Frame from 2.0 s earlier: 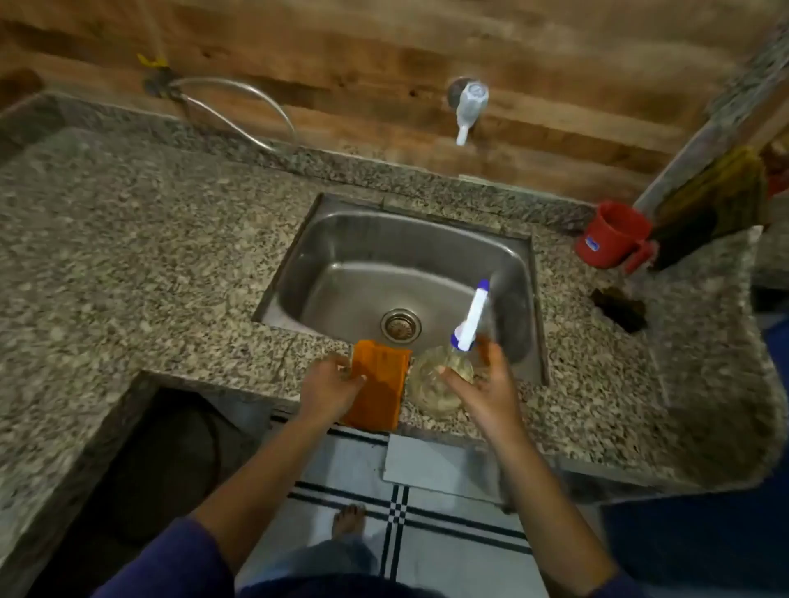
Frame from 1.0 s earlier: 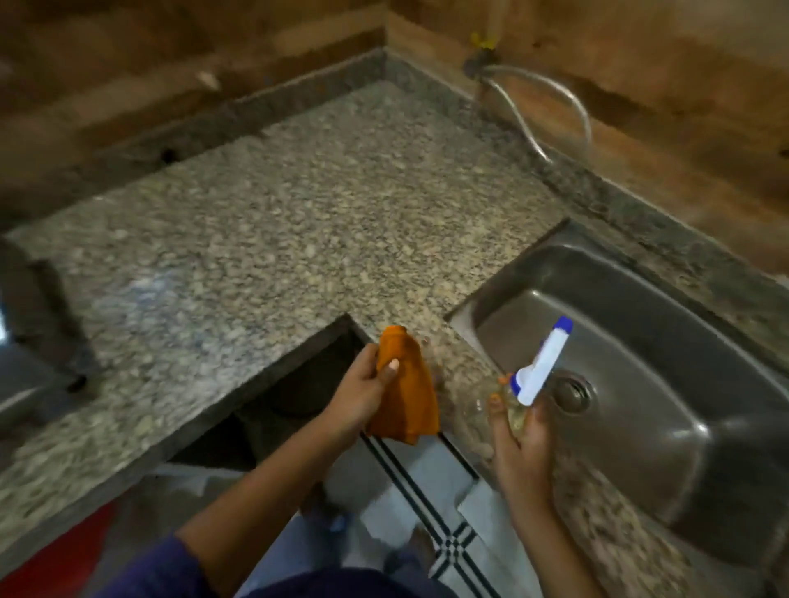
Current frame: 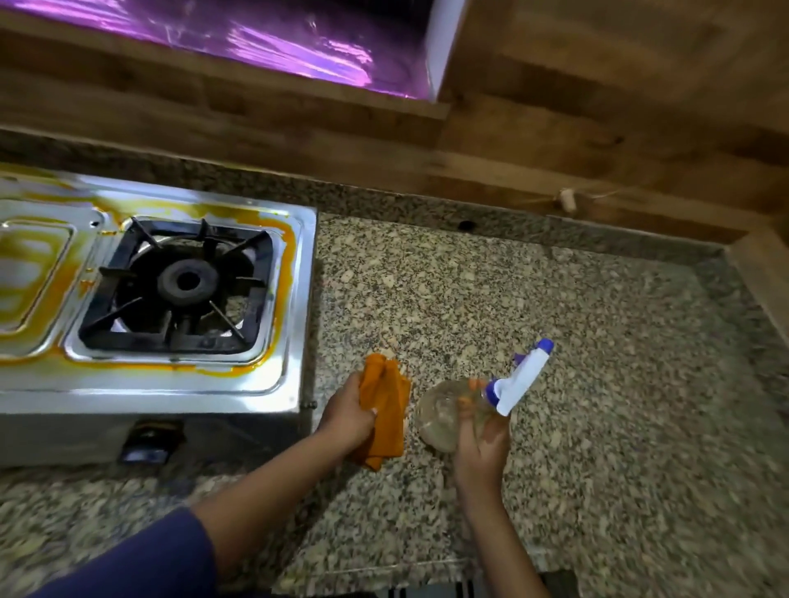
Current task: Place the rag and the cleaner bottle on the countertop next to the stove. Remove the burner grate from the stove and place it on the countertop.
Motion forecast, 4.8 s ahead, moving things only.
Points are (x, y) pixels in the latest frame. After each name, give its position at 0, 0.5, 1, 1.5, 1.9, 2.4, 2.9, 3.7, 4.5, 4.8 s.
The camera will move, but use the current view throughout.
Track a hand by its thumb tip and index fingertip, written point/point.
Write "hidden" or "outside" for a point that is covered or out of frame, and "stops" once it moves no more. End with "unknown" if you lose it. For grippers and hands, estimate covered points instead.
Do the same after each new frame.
orange rag: (383, 409) (375, 402) (368, 403) stops
black square burner grate: (181, 289) (181, 289) (181, 289) (181, 289) (181, 289) (173, 270) (85, 261) (14, 243) outside outside
left hand: (378, 403)/(368, 369) (392, 466)/(382, 432) (365, 474)/(368, 451) (217, 458)/(231, 419) (43, 469)/(58, 408) outside/(6, 402) outside outside outside outside
right hand: (463, 399)/(481, 377) (468, 400)/(483, 383) (447, 460)/(485, 434) (272, 403)/(272, 392) (221, 314)/(239, 311) (202, 297)/(205, 300) (103, 291)/(109, 293) (3, 272)/(17, 280) outside outside

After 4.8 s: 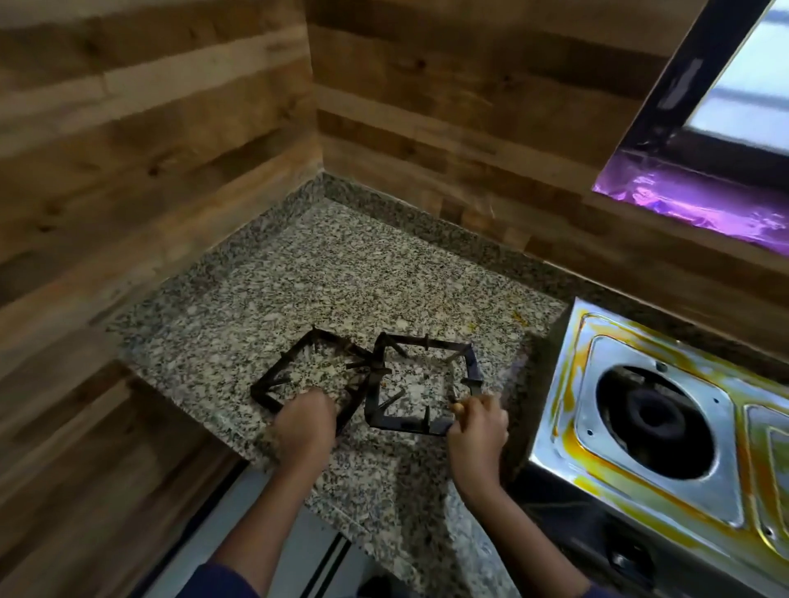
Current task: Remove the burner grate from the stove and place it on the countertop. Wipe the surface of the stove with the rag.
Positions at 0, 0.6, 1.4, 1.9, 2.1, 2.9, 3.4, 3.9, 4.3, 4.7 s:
black square burner grate: (423, 383) (423, 395) (454, 401) stops
black square burner grate: (314, 377) (319, 378) (389, 394) stops
left hand: (319, 400)/(319, 423) (334, 387)/(322, 411) outside outside outside outside outside outside outside outside
right hand: (464, 419)/(458, 417) (453, 438)/(450, 423) outside outside outside outside outside outside outside outside

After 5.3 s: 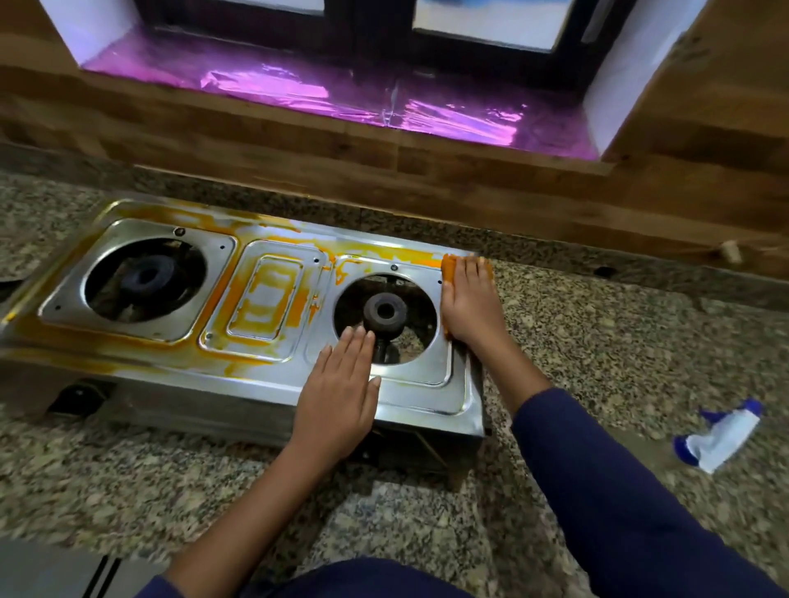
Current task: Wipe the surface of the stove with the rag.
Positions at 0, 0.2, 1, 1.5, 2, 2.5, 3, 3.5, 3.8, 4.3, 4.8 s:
orange rag: (464, 274) (465, 294) (434, 245) (326, 237) (298, 320) (322, 267) (239, 247) (224, 342) (185, 338) (100, 331) (45, 303)
left hand: (374, 375)/(367, 335) (375, 376)/(366, 338) (375, 377)/(369, 338) (356, 392)/(360, 350) (235, 433)/(232, 384) (201, 424)/(198, 373) (188, 423)/(191, 373) (158, 417)/(143, 364) (30, 393)/(5, 354) outside outside
right hand: (448, 282)/(464, 260) (447, 302)/(462, 275) (415, 245)/(429, 226) (309, 245)/(309, 217) (285, 343)/(272, 320) (281, 262)/(308, 239) (223, 267)/(215, 242) (192, 367)/(194, 325) (132, 353)/(161, 307) (48, 370)/(86, 306) outside/(47, 266)

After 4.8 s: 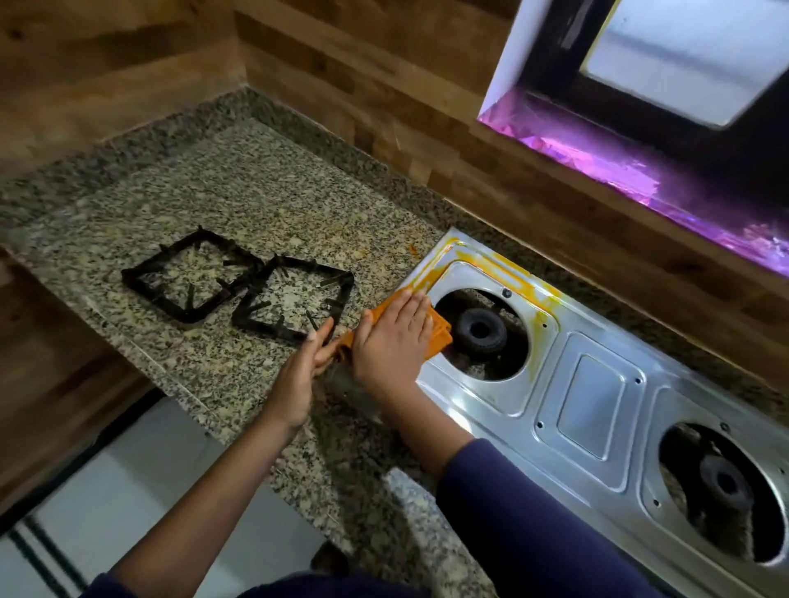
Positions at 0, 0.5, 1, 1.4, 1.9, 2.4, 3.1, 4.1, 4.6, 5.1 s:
orange rag: (407, 327) (453, 256) (400, 309) (419, 391) (439, 361) (353, 315) (430, 392) (408, 278) (522, 267) (527, 277)
left hand: (317, 329)/(337, 317) (313, 315)/(341, 304) (277, 292)/(318, 287) (310, 233)/(364, 239) (314, 248)/(368, 256) (291, 255)/(346, 264) (332, 286)/(372, 297) (384, 270)/(396, 265) (432, 307)/(424, 278) (429, 311)/(424, 282)
right hand: (371, 311)/(412, 291) (431, 240)/(463, 226) (372, 305)/(372, 295) (413, 370)/(394, 366) (441, 352)/(445, 325) (325, 332)/(346, 296) (414, 414)/(412, 368) (403, 295)/(398, 270) (514, 267)/(522, 255) (506, 270)/(532, 264)

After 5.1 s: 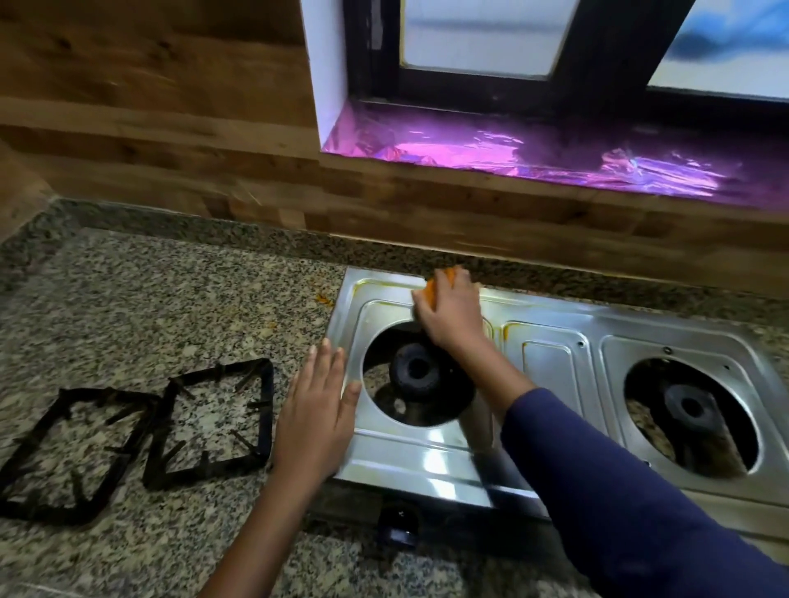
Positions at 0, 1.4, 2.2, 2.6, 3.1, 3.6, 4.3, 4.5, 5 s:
orange rag: (440, 287) (488, 301) (409, 430) (342, 424) (401, 459) (484, 406) (263, 479) (332, 539) (514, 341)
left hand: (354, 383)/(339, 346) (345, 381)/(336, 357) (327, 363)/(335, 352) (223, 366)/(280, 357) (300, 357)/(335, 356) (293, 375)/(338, 361) (231, 366)/(289, 359) (273, 365)/(322, 366) (349, 385)/(322, 353)
right hand: (417, 291)/(440, 271) (487, 321)/(477, 290) (405, 442)/(384, 415) (303, 438)/(283, 419) (414, 427)/(402, 410) (479, 428)/(485, 378) (294, 496)/(257, 469) (361, 529)/(320, 517) (516, 350)/(513, 325)

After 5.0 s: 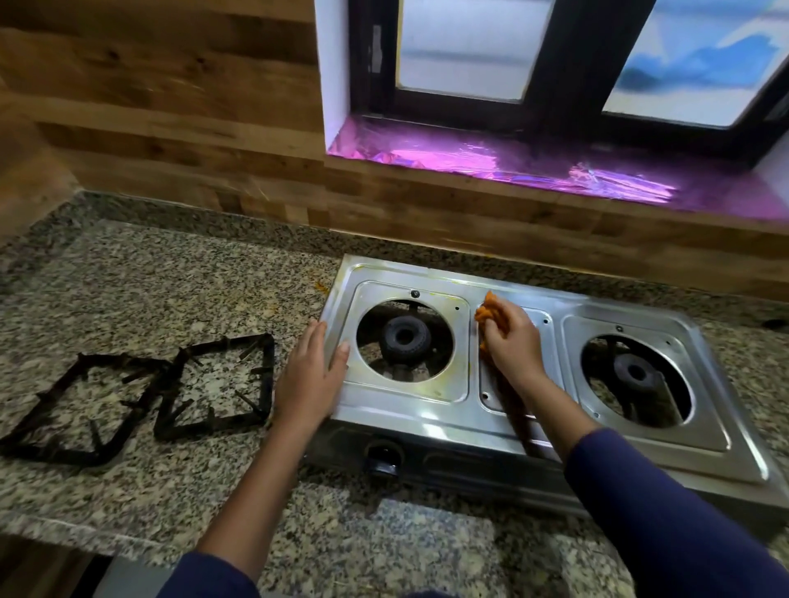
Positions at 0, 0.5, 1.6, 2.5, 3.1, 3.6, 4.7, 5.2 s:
orange rag: (488, 316) (451, 324) (307, 328) (315, 296) (307, 326) (341, 432) (460, 343) (408, 439)
left hand: (344, 342)/(322, 319) (338, 345)/(326, 322) (244, 326)/(285, 326) (251, 319)/(291, 321) (236, 313)/(275, 311) (272, 308)/(309, 313) (353, 342)/(337, 328) (352, 346)/(338, 332)
right hand: (490, 323)/(488, 302) (458, 339)/(445, 312) (302, 366)/(287, 342) (326, 299)/(315, 280) (314, 337)/(308, 313) (358, 417)/(339, 402) (469, 350)/(463, 330) (423, 432)/(411, 413)

